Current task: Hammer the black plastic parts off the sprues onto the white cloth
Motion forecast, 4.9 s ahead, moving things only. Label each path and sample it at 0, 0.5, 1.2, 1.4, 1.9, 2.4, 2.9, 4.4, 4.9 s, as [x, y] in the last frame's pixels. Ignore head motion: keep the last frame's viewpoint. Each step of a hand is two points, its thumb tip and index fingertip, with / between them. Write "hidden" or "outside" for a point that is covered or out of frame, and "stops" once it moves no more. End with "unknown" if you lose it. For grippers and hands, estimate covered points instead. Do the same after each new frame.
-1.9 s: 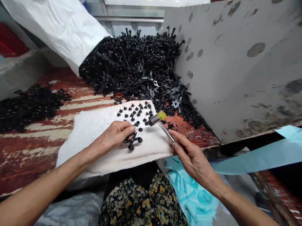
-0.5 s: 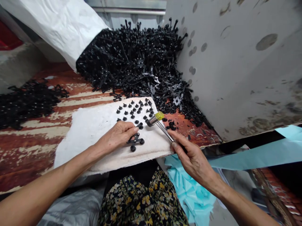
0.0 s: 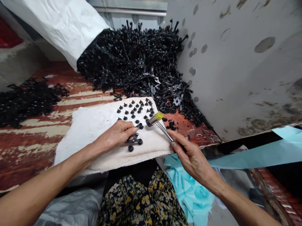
small mallet with yellow and black tips: [163, 130] [160, 122] [163, 119] [148, 121] [155, 122] [160, 120] [158, 123] [140, 121] [143, 110]
black plastic branched part: [133, 139] [131, 137] [131, 139] [137, 148] [134, 144] [123, 135] [122, 135] [120, 132] [121, 132]
left hand: [139, 130]/[131, 138] [140, 129]/[130, 136] [142, 131]/[130, 138] [149, 137]/[136, 144] [142, 131]/[136, 143] [129, 125]/[123, 134] [129, 126]/[121, 134] [129, 128]/[119, 133] [129, 128]/[119, 133]
right hand: [173, 143]/[165, 130] [173, 141]/[160, 123] [165, 133]/[158, 124] [148, 133]/[151, 132] [148, 135]/[152, 137] [157, 131]/[156, 133] [156, 133]/[155, 135] [159, 133]/[143, 119] [160, 129]/[143, 113]

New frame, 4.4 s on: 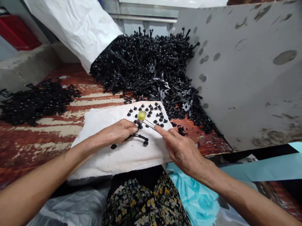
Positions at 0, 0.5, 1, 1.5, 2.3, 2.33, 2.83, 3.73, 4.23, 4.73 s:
small mallet with yellow and black tips: [151, 126] [157, 116] [161, 126] [152, 125] [151, 126] [152, 123] [173, 133] [134, 135] [161, 141] [166, 143]
black plastic branched part: [131, 136] [131, 136] [130, 135] [130, 134] [130, 135] [130, 135] [117, 134] [115, 146] [92, 152] [86, 169]
left hand: [140, 132]/[131, 136] [140, 132]/[130, 136] [138, 132]/[128, 134] [137, 132]/[128, 134] [137, 134]/[128, 135] [137, 134]/[128, 135] [127, 127]/[119, 135] [124, 141]/[112, 148] [103, 139]/[98, 147] [93, 156]/[88, 165]
right hand: [171, 139]/[155, 124] [172, 135]/[157, 119] [170, 140]/[160, 125] [170, 140]/[156, 126] [171, 140]/[155, 126] [172, 139]/[156, 125] [174, 141]/[170, 134] [155, 148]/[140, 134] [158, 153]/[158, 145] [160, 155]/[160, 148]

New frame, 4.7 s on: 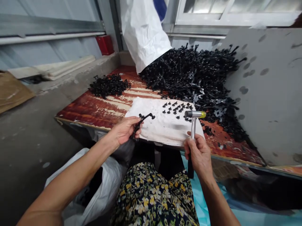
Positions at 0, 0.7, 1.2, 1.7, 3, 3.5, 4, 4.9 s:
black plastic branched part: [138, 125] [132, 114] hidden hidden hidden hidden hidden hidden
black plastic branched part: hidden hidden hidden hidden [145, 109] [146, 109] [144, 110] [137, 98]
left hand: [143, 120]/[141, 123] [133, 109]/[133, 107] [116, 61]/[119, 63] [169, 90]/[166, 91] [149, 110]/[146, 108] [152, 111]/[147, 105] [149, 108]/[151, 103] [142, 97]/[140, 94]

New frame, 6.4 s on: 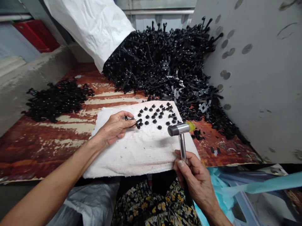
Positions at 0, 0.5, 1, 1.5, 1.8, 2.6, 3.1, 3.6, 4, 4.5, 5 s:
small mallet with yellow and black tips: [183, 149] [183, 149] [183, 149] [183, 149] [183, 149] [158, 115] [149, 122] [155, 118] [147, 118] [168, 123] [174, 135]
black plastic branched part: [132, 122] [132, 122] [132, 121] [133, 122] [132, 122] [132, 121] [131, 122] [129, 123] [139, 138] [127, 125] [129, 121]
left hand: [139, 122]/[132, 116] [139, 122]/[132, 116] [140, 122]/[133, 117] [140, 122]/[132, 117] [140, 122]/[133, 118] [136, 123]/[133, 119] [135, 124]/[131, 119] [137, 123]/[131, 118] [132, 131]/[129, 126] [135, 116]/[130, 124] [135, 113]/[132, 120]
right hand: [178, 158]/[173, 154] [178, 158]/[174, 154] [178, 158]/[174, 154] [178, 158]/[174, 154] [178, 158]/[174, 154] [174, 139]/[159, 119] [173, 139]/[155, 122] [156, 132]/[152, 128] [148, 133]/[148, 132] [166, 136]/[164, 138] [172, 148]/[169, 148]

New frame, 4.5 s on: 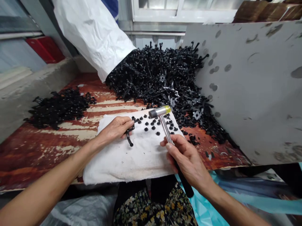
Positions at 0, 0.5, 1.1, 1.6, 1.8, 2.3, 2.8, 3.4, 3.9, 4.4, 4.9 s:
small mallet with yellow and black tips: [166, 129] [171, 140] [171, 140] [172, 140] [172, 140] [171, 140] [151, 116] [149, 116] [166, 115] [186, 129] hidden
black plastic branched part: [128, 131] [130, 128] [130, 128] [129, 127] [129, 128] [130, 128] [130, 128] [130, 128] [128, 121] [130, 114] [130, 115]
left hand: [136, 123]/[131, 130] [135, 120]/[133, 126] [135, 120]/[133, 127] [134, 119]/[132, 126] [135, 119]/[132, 127] [135, 120]/[132, 127] [135, 120]/[131, 127] [135, 122]/[130, 127] [135, 115]/[133, 117] [138, 113]/[138, 111] [137, 112]/[137, 110]
right hand: [165, 141]/[162, 143] [170, 151]/[168, 153] [170, 151]/[168, 151] [171, 151]/[168, 151] [171, 151]/[168, 151] [171, 151]/[168, 152] [167, 133]/[153, 118] [164, 133]/[151, 118] [171, 129]/[165, 112] [188, 141]/[185, 128] unknown

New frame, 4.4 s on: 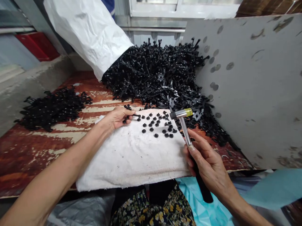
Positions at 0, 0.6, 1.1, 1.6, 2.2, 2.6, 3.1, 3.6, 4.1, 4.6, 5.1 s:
small mallet with yellow and black tips: [185, 132] hidden hidden [181, 134] [154, 112] [147, 114] [147, 114] [161, 119] [151, 120] [181, 130] [183, 133]
black plastic branched part: [128, 116] [128, 116] [127, 116] [128, 115] [128, 114] [127, 114] [126, 115] [127, 123] [133, 145] [129, 135] [128, 133]
left hand: [136, 114]/[135, 112] [135, 113]/[134, 111] [135, 114]/[133, 112] [135, 114]/[131, 110] [135, 115]/[132, 112] [136, 115]/[133, 112] [135, 116]/[133, 113] [128, 120]/[130, 116] [130, 145]/[126, 139] [142, 131]/[135, 132] [136, 130]/[134, 133]

